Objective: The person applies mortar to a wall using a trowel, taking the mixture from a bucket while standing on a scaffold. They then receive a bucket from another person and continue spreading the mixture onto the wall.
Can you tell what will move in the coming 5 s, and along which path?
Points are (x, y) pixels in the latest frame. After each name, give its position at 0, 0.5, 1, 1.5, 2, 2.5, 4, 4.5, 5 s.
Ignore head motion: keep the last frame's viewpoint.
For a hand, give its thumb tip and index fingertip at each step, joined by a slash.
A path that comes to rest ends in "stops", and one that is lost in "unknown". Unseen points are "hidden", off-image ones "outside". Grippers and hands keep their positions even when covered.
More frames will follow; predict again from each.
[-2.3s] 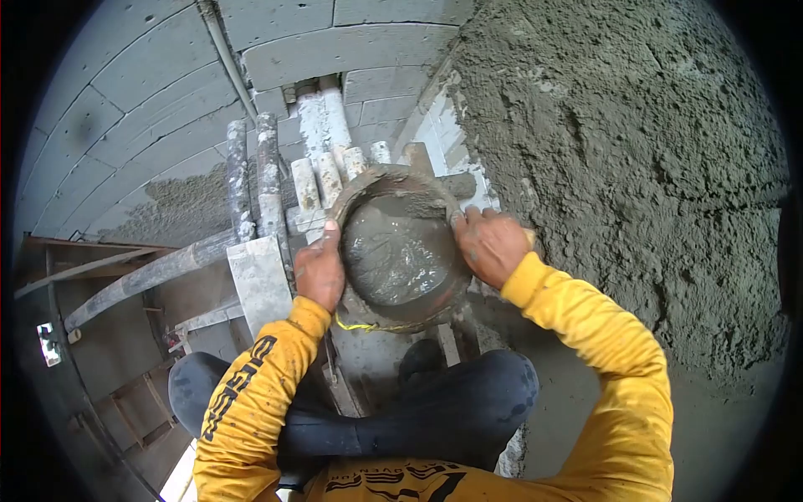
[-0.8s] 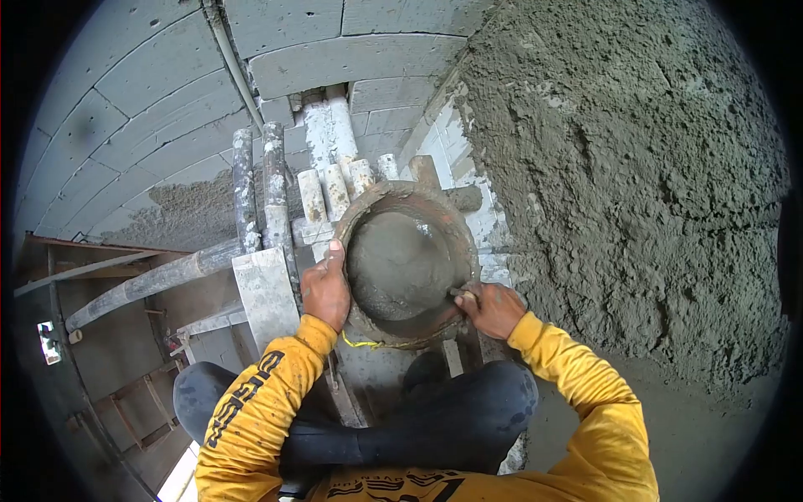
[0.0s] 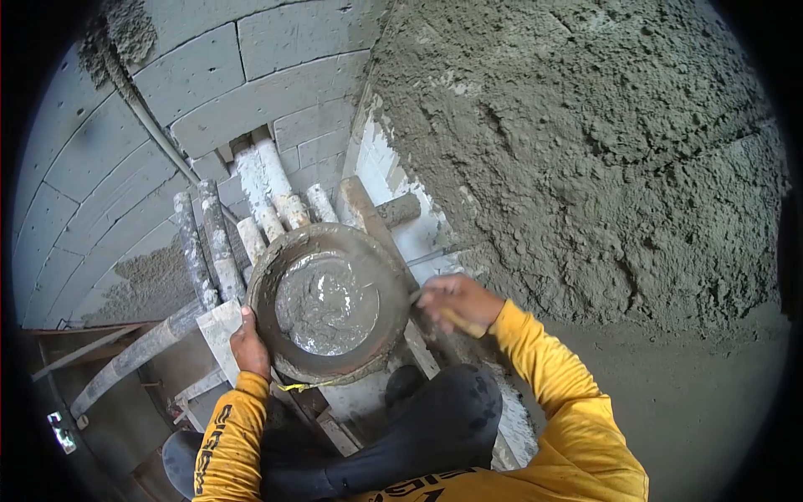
mortar bucket with yellow handle: (329, 302) (343, 296) stops
trowel with wooden handle: (404, 296) (500, 231) (364, 301) (370, 296) (433, 203) (398, 259) (480, 174) (364, 307) (363, 291)
left hand: (243, 306)/(266, 323) (263, 295)/(282, 323) (286, 285)/(298, 309) (273, 290)/(290, 308) (272, 294)/(288, 321) (289, 290)/(305, 319) (288, 298)/(297, 318) (292, 295)/(307, 317) (283, 298)/(301, 323)
right hand: (430, 296)/(424, 297) (530, 269)/(533, 264) (390, 323)/(394, 317) (411, 317)/(420, 302) (461, 220)/(454, 227) (441, 279)/(446, 271) (507, 211)/(503, 215) (388, 321)/(393, 310) (406, 314)/(415, 296)

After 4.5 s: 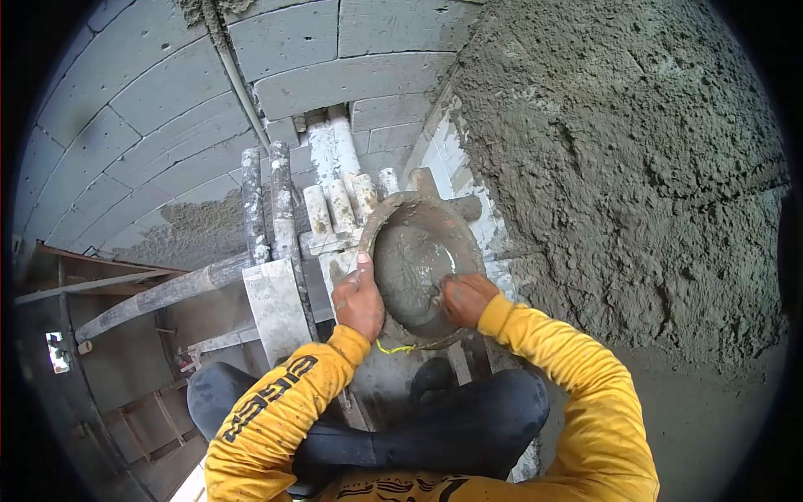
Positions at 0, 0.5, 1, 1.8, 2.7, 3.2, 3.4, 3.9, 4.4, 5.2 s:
trowel with wooden handle: (424, 286) (431, 268) (525, 134) (425, 285) (588, 204) (523, 200) (558, 192) (537, 257) (582, 278) (422, 296)
left hand: (366, 257)/(370, 283) (356, 258)/(363, 288) (359, 258)/(360, 286) (362, 253)/(369, 278) (357, 253)/(361, 281) (362, 254)/(366, 287) (357, 255)/(364, 285) (346, 250)/(353, 281) (338, 248)/(344, 287) (379, 254)/(377, 285)
right hand: (444, 304)/(450, 295) (467, 297)/(477, 283) (544, 156)/(535, 159) (447, 308)/(453, 303) (599, 229)/(591, 237) (536, 225)/(546, 230) (567, 227)/(576, 231) (559, 297)/(567, 293) (588, 313)/(584, 314) (454, 315)/(459, 305)

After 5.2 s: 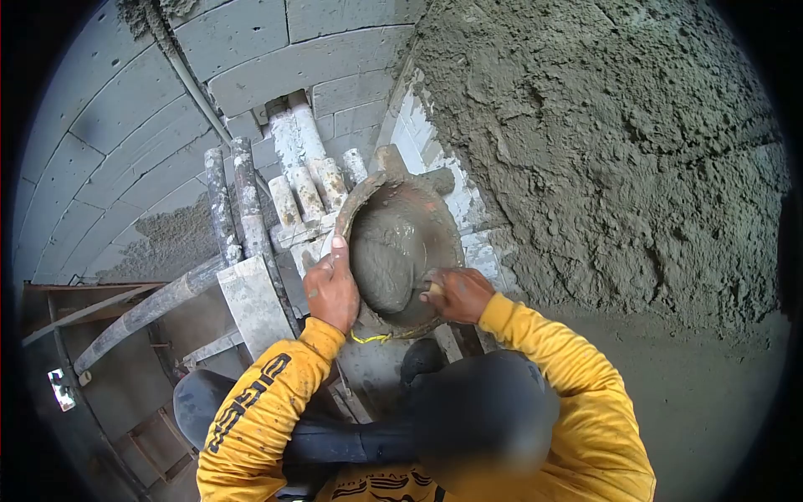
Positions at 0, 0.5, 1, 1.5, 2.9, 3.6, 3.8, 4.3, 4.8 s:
trowel with wooden handle: (395, 279) (411, 239) (571, 145) (423, 245) (589, 106) (390, 257) (410, 250) (397, 281) (415, 263)
left hand: (340, 240)/(344, 273) (318, 240)/(330, 272) (324, 239)/(330, 275) (341, 248)/(342, 285) (319, 243)/(328, 280) (338, 247)/(339, 271) (341, 246)/(345, 273) (340, 240)/(347, 273) (343, 269)/(328, 275)
right hand: (430, 295)/(436, 284) (456, 263)/(463, 248) (578, 183)/(565, 185) (445, 272)/(446, 264) (595, 142)/(580, 146) (423, 264)/(423, 258) (458, 266)/(458, 259) (434, 297)/(435, 284) (460, 296)/(468, 278)

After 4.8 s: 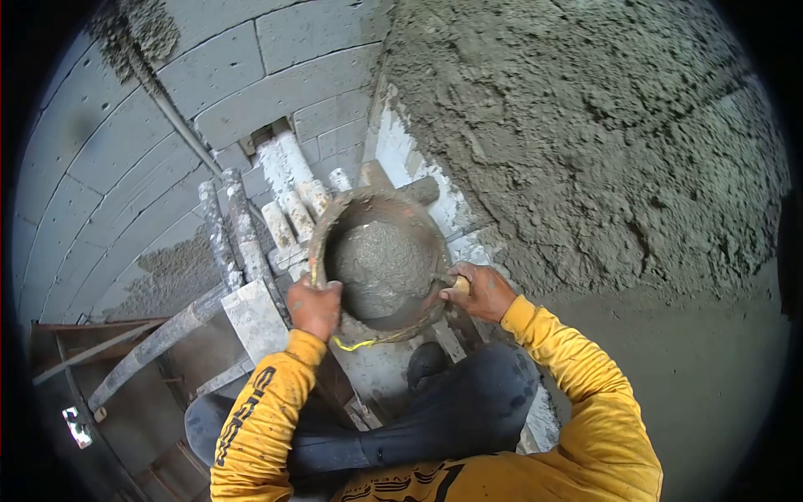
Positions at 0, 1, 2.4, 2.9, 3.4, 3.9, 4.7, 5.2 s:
mortar bucket with yellow handle: (379, 265) (362, 270) (341, 272) (368, 269) (379, 268) (377, 267) (354, 261) (368, 262)
trowel with wooden handle: (401, 267) (504, 248) (478, 307) (498, 282) (384, 290) (376, 284) (425, 294) (556, 275)
left hand: (335, 280)/(322, 287) (308, 272)/(297, 270) (266, 237)/(271, 266) (316, 246)/(303, 243) (340, 295)/(326, 280) (337, 284)/(324, 271) (300, 279)/(295, 265) (324, 275)/(313, 262)
right hand: (448, 293)/(454, 276) (532, 283)/(534, 278) (497, 307)/(493, 312) (519, 320)/(521, 308) (409, 279)/(409, 277) (406, 298)/(410, 291) (473, 312)/(469, 309) (578, 320)/(581, 312)

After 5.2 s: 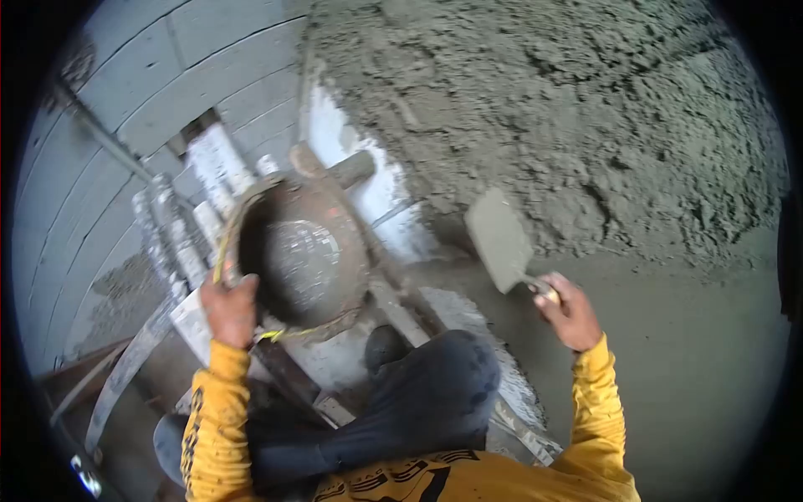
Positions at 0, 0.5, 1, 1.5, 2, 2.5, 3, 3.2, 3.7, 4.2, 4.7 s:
mortar bucket with yellow handle: (295, 257) (298, 285) (271, 278) (183, 408) hidden hidden hidden hidden hidden hidden hidden
trowel with wooden handle: (504, 248) (329, 295) (309, 280) (630, 255) (634, 310) hidden (672, 130) hidden hidden hidden hidden
left hand: (250, 279)/(238, 266) (266, 291)/(255, 274) (210, 332)/(195, 312) (147, 489)/(117, 444) unknown
right hand: (535, 297)/(537, 287) (358, 309)/(361, 295) (376, 318)/(380, 291) (670, 308)/(656, 300) (658, 472)/(648, 440) unknown

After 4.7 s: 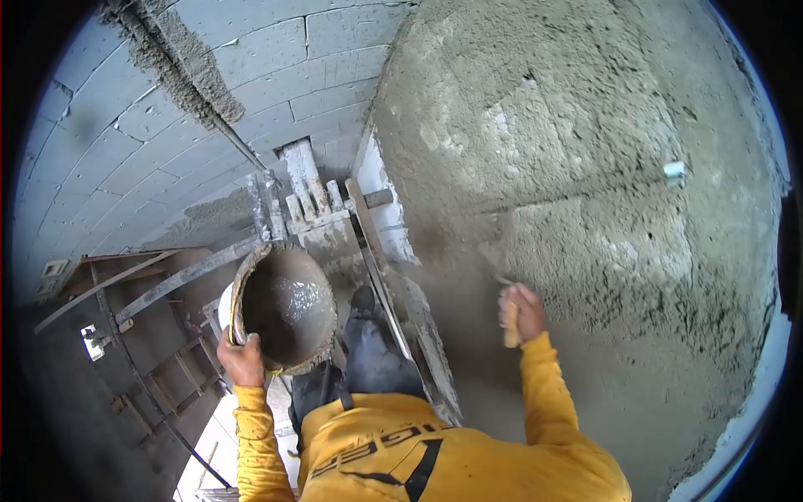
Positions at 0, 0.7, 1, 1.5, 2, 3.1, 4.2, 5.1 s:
mortar bucket with yellow handle: (281, 307) (355, 320) (342, 314) (289, 297) (265, 305) (337, 309) (325, 295) (404, 335)
trowel with wooden handle: (494, 264) (386, 309) (347, 320) (314, 295) (561, 269) (338, 317) (505, 268) (405, 315)
left hand: (253, 334)/(242, 324) (339, 341)/(327, 315) (315, 332)/(301, 308) (249, 327)/(238, 314) (231, 334)/(221, 325) (299, 326)/(287, 305) (284, 311)/(274, 295) (376, 357)/(375, 325)
right hand: (508, 287)/(504, 295) (402, 316)/(411, 306) (370, 344)/(377, 326) (362, 334)/(368, 311) (558, 312)/(553, 316) (369, 348)/(376, 325) (542, 345)/(547, 320) (403, 332)/(412, 329)

